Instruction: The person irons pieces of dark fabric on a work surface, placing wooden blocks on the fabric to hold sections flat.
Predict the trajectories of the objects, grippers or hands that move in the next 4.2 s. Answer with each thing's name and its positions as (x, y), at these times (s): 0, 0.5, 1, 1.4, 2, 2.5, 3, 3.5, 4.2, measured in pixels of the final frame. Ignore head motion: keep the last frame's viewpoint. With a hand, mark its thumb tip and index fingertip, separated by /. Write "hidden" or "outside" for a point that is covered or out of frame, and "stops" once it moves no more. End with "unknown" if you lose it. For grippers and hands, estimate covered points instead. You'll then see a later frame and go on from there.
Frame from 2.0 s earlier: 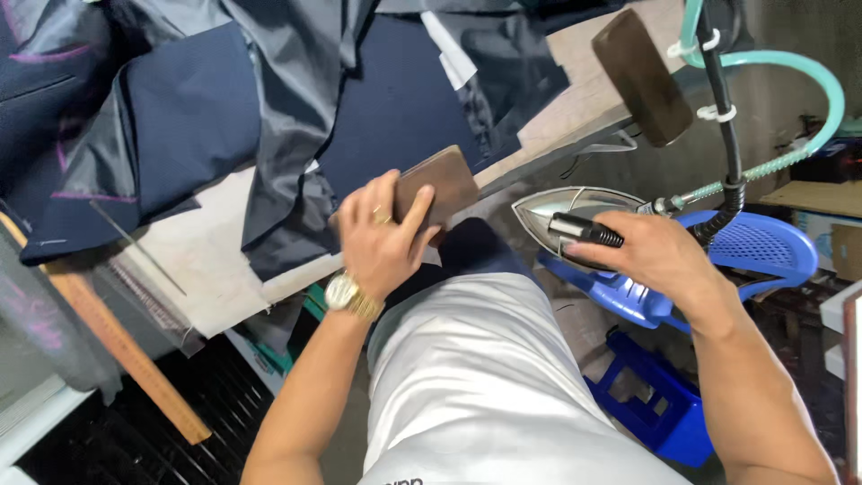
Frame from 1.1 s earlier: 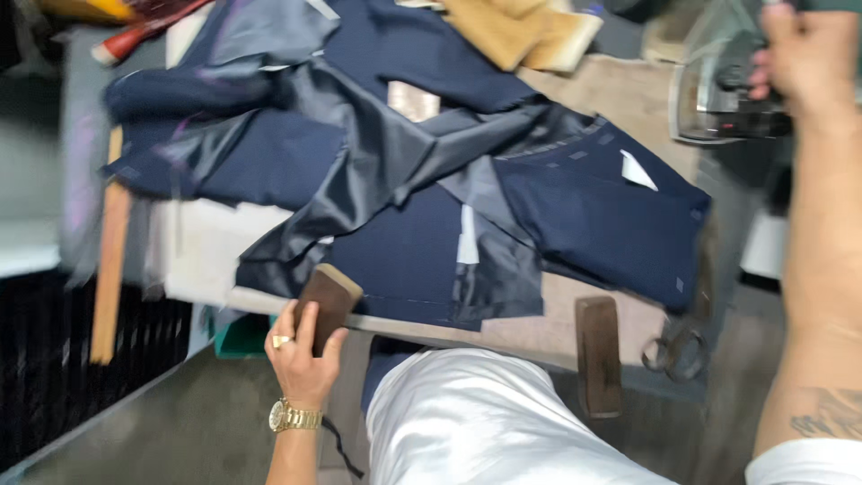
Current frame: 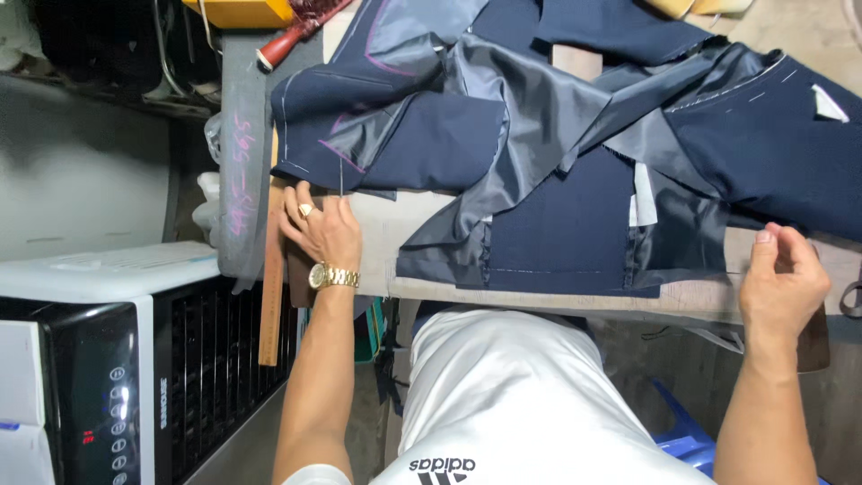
wide wooden block with small holes: (576, 62) (576, 62) (576, 62) (576, 62) hidden hidden (570, 136) (593, 229) (550, 299)
navy jacket with gray lining: (552, 135) (552, 135) (552, 135) (563, 132) (547, 117) (554, 98) (569, 93) (570, 120) (578, 122)
thin metal rod: (341, 182) (302, 87) hidden hidden hidden hidden hidden hidden hidden
left hand: (344, 197)/(336, 204) (288, 115)/(291, 108) (551, 47)/(562, 39) (602, 140)/(621, 110) (565, 145)/(578, 129) (561, 74)/(570, 29) (577, 169)/(566, 141) (579, 267)/(584, 218) (575, 226)/(582, 213)
right hand: (770, 237)/(769, 231) (759, 297)/(760, 295) (726, 274)/(729, 270) (716, 197)/(728, 191) (674, 165)/(692, 146) (587, 90)/(602, 70) (682, 91)/(699, 71) (703, 225)/(727, 208) (653, 247)/(655, 241)

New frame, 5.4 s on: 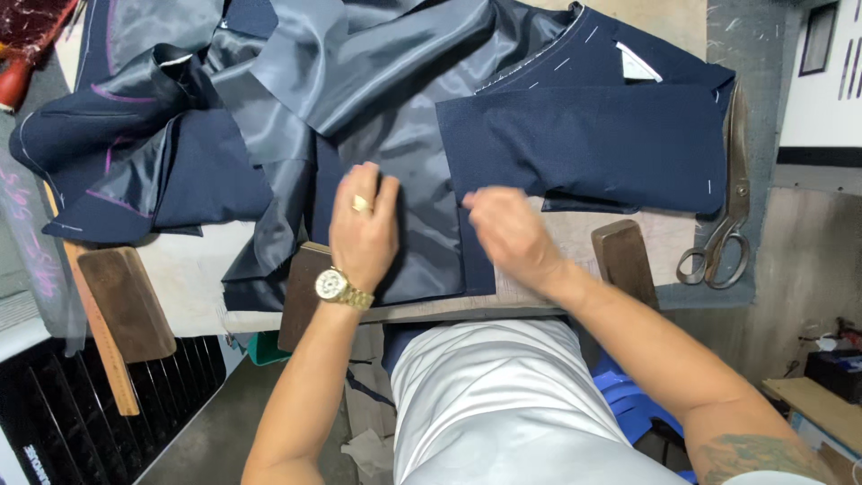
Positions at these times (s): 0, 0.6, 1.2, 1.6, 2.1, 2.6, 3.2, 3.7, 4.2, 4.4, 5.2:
wide wooden block with small holes: (304, 296) (304, 296) (304, 296) (304, 296) (304, 296) (304, 296) (358, 267) (375, 171) (370, 178) stops
navy jacket with gray lining: (370, 121) (372, 135) (369, 139) (362, 138) (357, 140) (344, 135) (344, 135) (344, 135) (363, 125) (362, 124) (365, 115)
left hand: (392, 197)/(395, 179) (412, 211)/(415, 183) (392, 193)/(394, 162) (393, 176)/(394, 161) (380, 168)/(388, 150) (341, 247)/(337, 235) (379, 291)/(352, 268) (381, 207)/(370, 174) (402, 296)/(412, 289) (407, 299)/(415, 291) (453, 290)/(462, 280)
right hand: (470, 219)/(463, 209) (529, 92)/(532, 88) (458, 237)/(448, 225) (445, 240)/(441, 228) (444, 240)/(439, 230) (426, 247)/(423, 235) (438, 271)/(439, 260) (440, 282)/(440, 270) (462, 315)/(460, 307) (466, 323)/(461, 312) (471, 267)/(467, 252)

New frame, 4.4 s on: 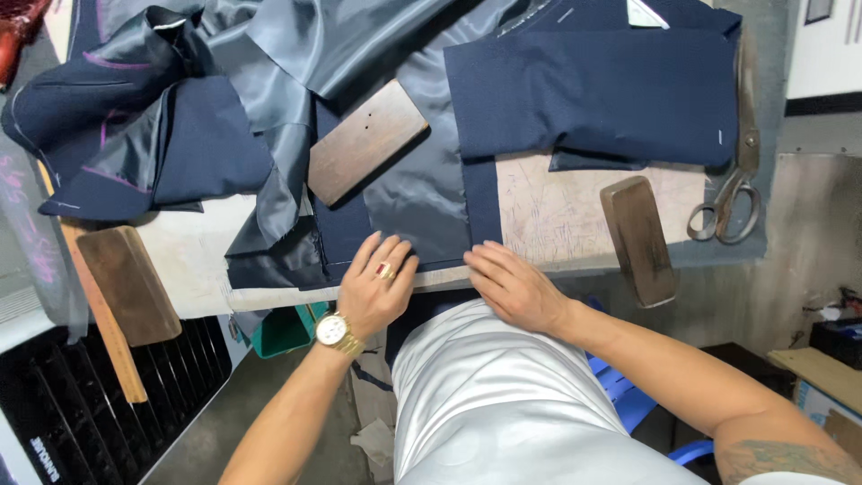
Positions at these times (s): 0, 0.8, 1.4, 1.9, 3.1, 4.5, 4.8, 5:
steam iron: hidden hidden hidden hidden hidden hidden outside (658, 172)
dark wooden block: (128, 284) (128, 284) (128, 284) (95, 295) (451, 260) (448, 257) (438, 265) (439, 269)
dark wooden block: (637, 241) (637, 241) (637, 241) (637, 241) (639, 221) (670, 245) stops
left hand: (412, 265)/(420, 256) (458, 254)/(467, 244) (318, 271)/(322, 258) (147, 295)/(96, 306) (425, 283)/(454, 254) (439, 287)/(449, 240) (435, 298)/(453, 252) (427, 295)/(447, 256)
right hand: (472, 287)/(467, 276) (475, 230)/(471, 215) (520, 257)/(521, 251) (499, 272)/(499, 268) (612, 242)/(651, 218) unknown

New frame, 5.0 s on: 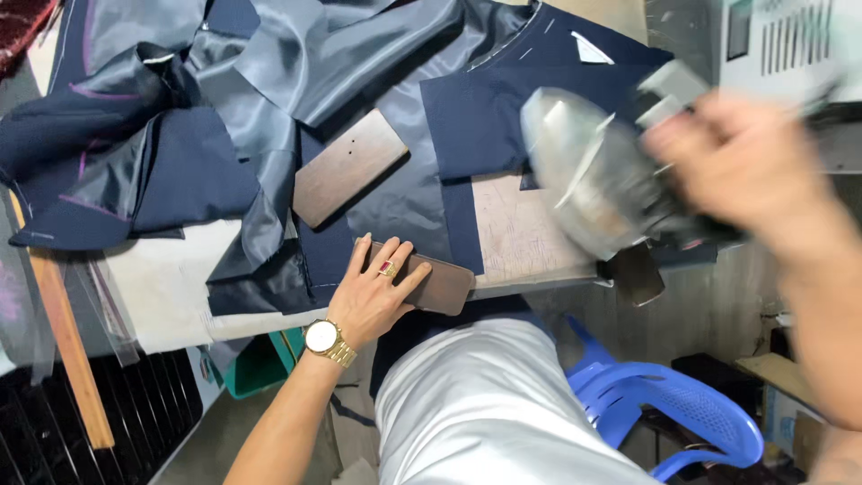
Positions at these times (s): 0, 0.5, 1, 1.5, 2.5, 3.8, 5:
steam iron: (613, 175) (487, 214) (517, 286) (572, 299) (477, 208) (488, 220) (499, 267)
dark wooden block: (420, 279) (424, 280) (412, 251) (427, 279) (418, 279) (426, 280) (453, 197)
left hand: (410, 306)/(427, 265) (407, 303)/(429, 266) (400, 283)/(397, 244) (418, 301)/(435, 271) (373, 265)/(371, 230) (421, 309)/(425, 265) (436, 228)/(444, 197)
right hand: (654, 123)/(674, 139) (461, 222)/(500, 212) (485, 334)/(515, 308) (559, 315)/(580, 300) (440, 239)/(477, 223) (461, 246)/(501, 237) (469, 319)/(502, 298)

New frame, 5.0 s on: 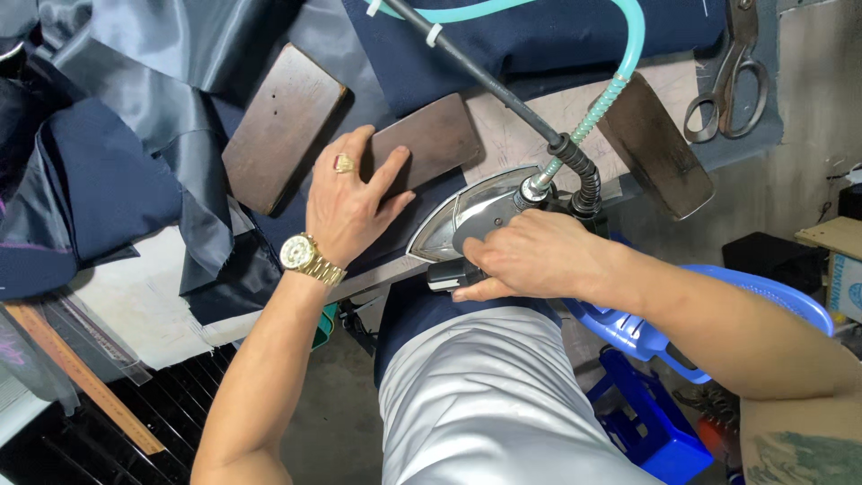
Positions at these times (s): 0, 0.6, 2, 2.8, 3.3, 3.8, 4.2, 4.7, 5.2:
steam iron: (485, 226) (588, 272) outside hidden hidden hidden hidden hidden hidden
dark wooden block: (418, 145) (446, 222) (454, 178) (457, 173) (445, 183) (455, 171) (456, 168) (457, 183) (457, 183)
wide wooden block with small holes: (283, 128) (283, 128) (283, 128) (283, 128) (290, 122) (98, 313) (107, 308) stops
navy jacket with gray lining: (249, 65) (249, 65) (249, 65) (249, 65) (249, 65) (249, 65) (249, 65) (251, 76) (244, 87)
left hand: (406, 188)/(403, 150) (432, 254)/(435, 219) (472, 199)/(429, 188) (340, 290)/(322, 283) (318, 164)/(275, 112) (149, 314)/(78, 315) (358, 236)/(334, 205) (247, 272)/(231, 260) (263, 271)/(270, 256)
right hand: (457, 299)/(496, 261) (566, 331)/(611, 302) outside unknown

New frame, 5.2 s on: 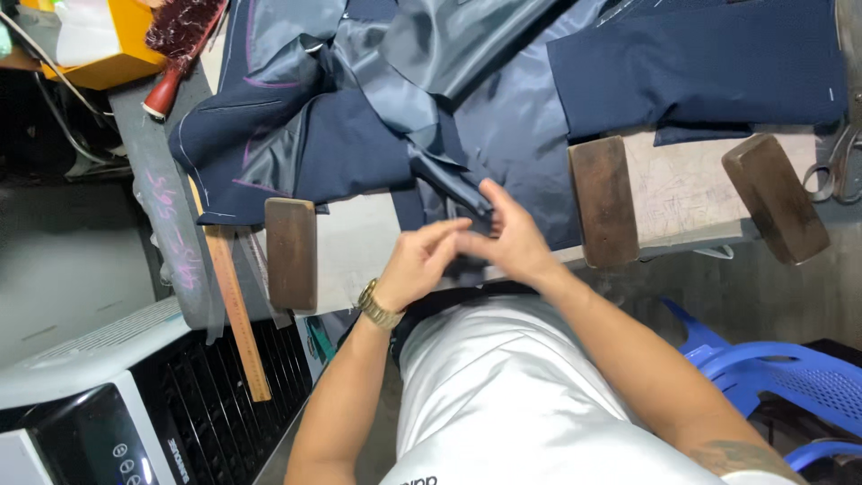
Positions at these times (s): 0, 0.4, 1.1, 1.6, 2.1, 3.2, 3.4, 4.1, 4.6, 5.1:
left hand: (452, 228)/(459, 218) (392, 175)/(400, 167) (423, 123)/(428, 98) (445, 16)/(444, 20) (389, 82)/(393, 51) (445, 157)/(455, 136) (446, 144)/(457, 127) (475, 85)/(465, 81) (424, 205)/(429, 192) (419, 227)/(419, 205)
right hand: (461, 237)/(485, 187) (453, 195)/(449, 189) (462, 215)/(466, 204) (470, 219)/(476, 205) (423, 164)/(419, 154) (459, 201)/(462, 193) (528, 208)/(539, 202) (522, 250)/(532, 247) (443, 219)/(439, 206) (444, 192)/(449, 180)

